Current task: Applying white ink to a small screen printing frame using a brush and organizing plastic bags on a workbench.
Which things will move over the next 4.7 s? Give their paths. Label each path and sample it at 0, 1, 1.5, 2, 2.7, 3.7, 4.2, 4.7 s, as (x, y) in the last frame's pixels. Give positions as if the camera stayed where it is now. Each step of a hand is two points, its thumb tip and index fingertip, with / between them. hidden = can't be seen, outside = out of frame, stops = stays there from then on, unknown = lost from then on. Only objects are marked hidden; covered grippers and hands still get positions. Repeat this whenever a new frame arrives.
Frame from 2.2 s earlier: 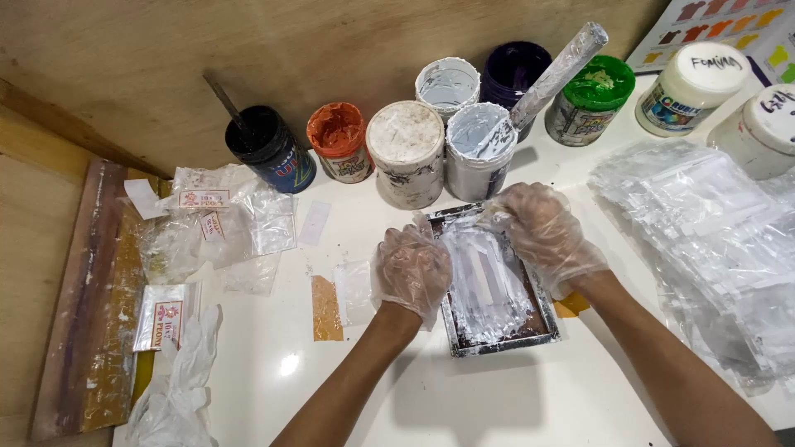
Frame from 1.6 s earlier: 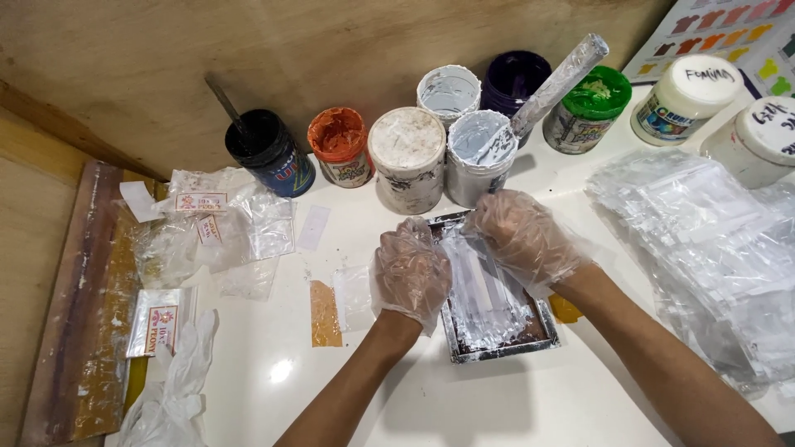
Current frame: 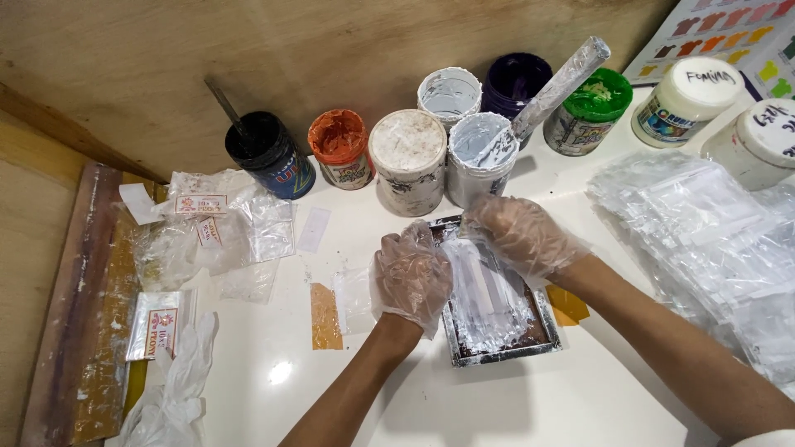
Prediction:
small yellowish squeegee: (467, 228) (470, 257) (487, 320) (496, 296) (465, 243) (465, 239) (482, 294) (492, 317)
left hand: (408, 242)/(421, 238) (436, 264)/(423, 245) stops
right hand: (485, 227)/(478, 234) (480, 277)/(474, 271) (498, 309)/(500, 321) (497, 288)/(498, 299) (478, 252)/(474, 261) (479, 253)/(471, 252) (482, 310)/(478, 306) (514, 318)/(508, 298)

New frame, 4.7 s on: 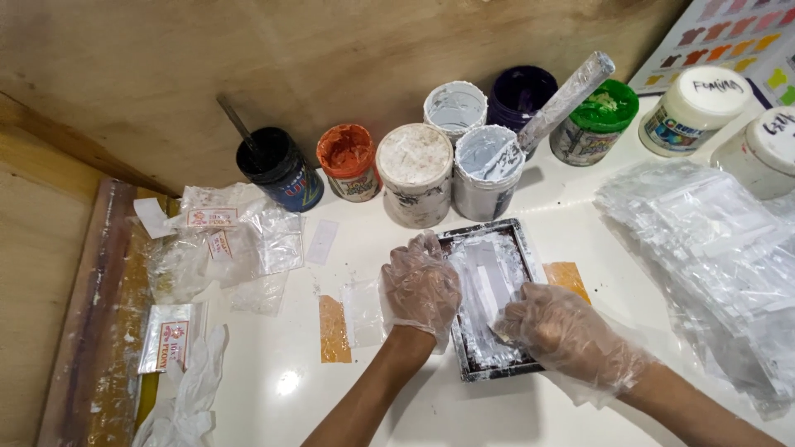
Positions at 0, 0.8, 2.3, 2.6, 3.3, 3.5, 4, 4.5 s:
small ink-stained screen printing frame: (499, 299) (500, 299) (500, 295) (497, 294) (500, 299) (499, 299) (497, 298) (524, 288)
small yellowish squeegee: (499, 329) (505, 263) (508, 336) (500, 247) (484, 226) (484, 227) (484, 229) (507, 217)
left hand: (439, 279)/(426, 244) (440, 278)/(427, 248) (432, 279)/(422, 247) (442, 267)/(430, 248) (455, 259)/(430, 247) (447, 249)/(422, 251) (417, 292)/(398, 255) (405, 309)/(404, 246)
right hand: (521, 330)/(515, 309) (510, 257)/(517, 270) (511, 332)/(511, 342) (503, 261)/(491, 254) (496, 233)/(497, 212) (500, 228)/(501, 209) (513, 244)/(526, 235) (524, 246)/(536, 233)

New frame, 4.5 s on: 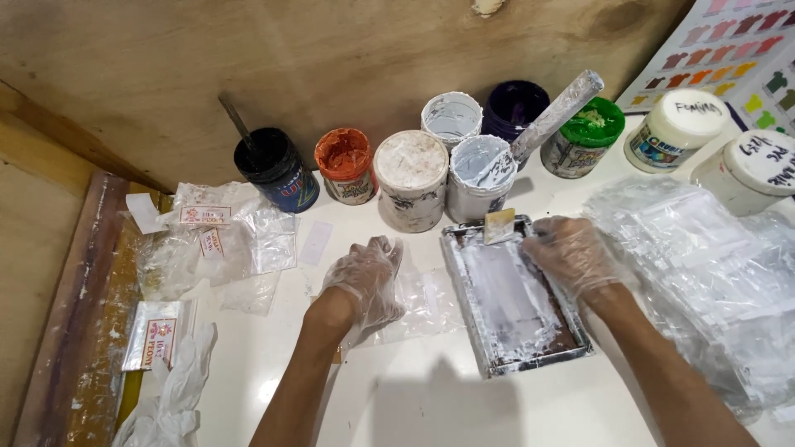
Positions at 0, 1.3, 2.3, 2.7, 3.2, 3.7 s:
small ink-stained screen printing frame: (514, 296) (508, 300) (499, 296) (519, 296) (518, 297) (489, 301)
small yellowish squeegee: (499, 226) (493, 231) (488, 232) (499, 232) (498, 233) (476, 239)
left hand: (398, 311)/(399, 250) (430, 258)/(417, 251) (428, 256)/(414, 241) (412, 279)/(412, 244) (419, 265)/(417, 244) (440, 249)/(439, 238)
right hand: (515, 254)/(527, 243) (505, 261)/(520, 250) (499, 260)/(511, 247) (522, 240)/(535, 231) (514, 245)/(527, 236) (498, 252)/(507, 242)

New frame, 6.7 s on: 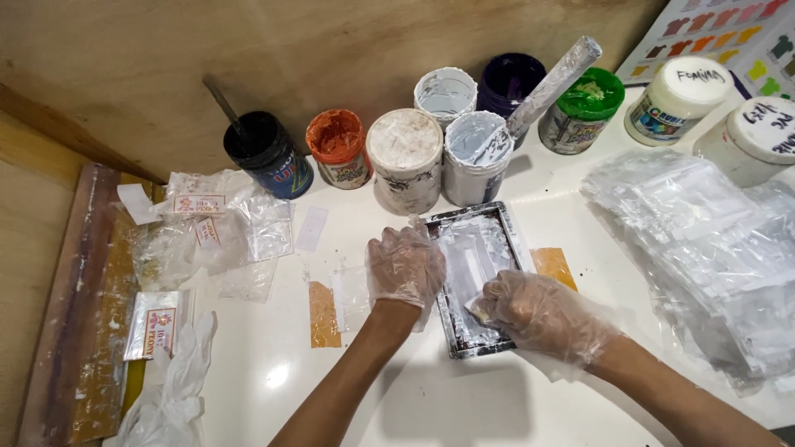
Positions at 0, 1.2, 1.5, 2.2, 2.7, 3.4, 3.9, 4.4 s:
small ink-stained screen printing frame: (486, 279) (487, 281) (496, 277) (567, 258) (494, 299) (436, 378) (423, 388) (423, 388)
small yellowish squeegee: (478, 308) (494, 215) (503, 207) (565, 179) (469, 217) (376, 328) (382, 371) (382, 371)
clear plastic bag with white printed stripes: (354, 298) (354, 298) (354, 298) (354, 298) (354, 298) (354, 298) (354, 298) (421, 288)
left hand: (419, 259)/(410, 242) (408, 269)/(392, 221) (400, 280)/(390, 222) (395, 268)/(392, 215) (361, 243)/(365, 222) (306, 213)/(311, 218) (334, 213)/(328, 238) (388, 269)/(377, 255)
right hand: (478, 309)/(479, 311) (491, 232)/(513, 227) (498, 240)/(518, 234) (575, 198)/(585, 210) (471, 234)/(489, 235) (392, 332)/(406, 322) (374, 323)/(366, 321) (420, 225)/(428, 228)

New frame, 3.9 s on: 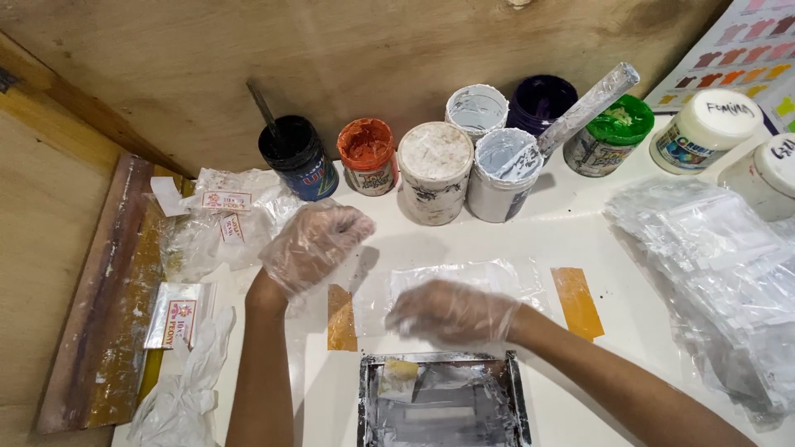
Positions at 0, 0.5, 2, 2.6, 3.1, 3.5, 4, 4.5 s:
clear plastic bag with white printed stripes: (447, 279) (440, 298) (471, 299) (455, 297) (449, 294) (422, 277) (420, 262) (431, 244)
left hand: (369, 219)/(361, 243) (412, 278)/(400, 263) (424, 264)/(422, 257) (420, 270)/(412, 267) (416, 272)/(423, 250) (414, 246)/(425, 223) (384, 240)/(373, 208) (394, 250)/(391, 228)
right hand: (397, 329)/(389, 327) (446, 237)/(454, 240) (592, 152)/(575, 196) (557, 149)/(556, 136) (497, 181)/(489, 170) (461, 308)/(457, 320) (497, 295)/(412, 223) (461, 219)/(466, 203)

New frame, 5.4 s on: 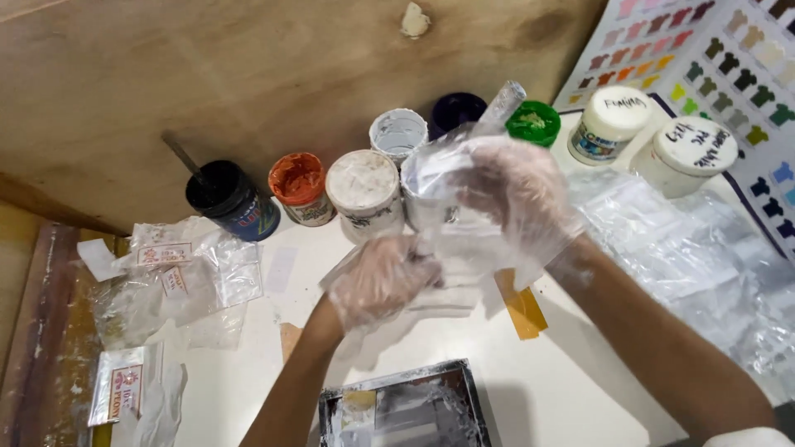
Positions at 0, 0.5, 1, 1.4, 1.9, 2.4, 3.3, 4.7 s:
clear plastic bag with white printed stripes: (450, 230) (606, 203) (657, 257) (689, 260) (664, 260) (663, 255) (625, 248) (625, 248)
left hand: (439, 275)/(432, 280) (637, 253)/(620, 241) (725, 260)/(717, 275) (760, 268)/(754, 278) (737, 286)/(659, 284) (767, 325)/(745, 324) (753, 367)/(735, 372) (288, 239)/(296, 228)
right hand: (468, 152)/(469, 147) (616, 106)/(628, 97) (621, 164)/(623, 158) (630, 160)/(628, 159) (623, 168)/(617, 155) (619, 158)/(613, 153) (599, 159)/(628, 163) (304, 199)/(295, 186)

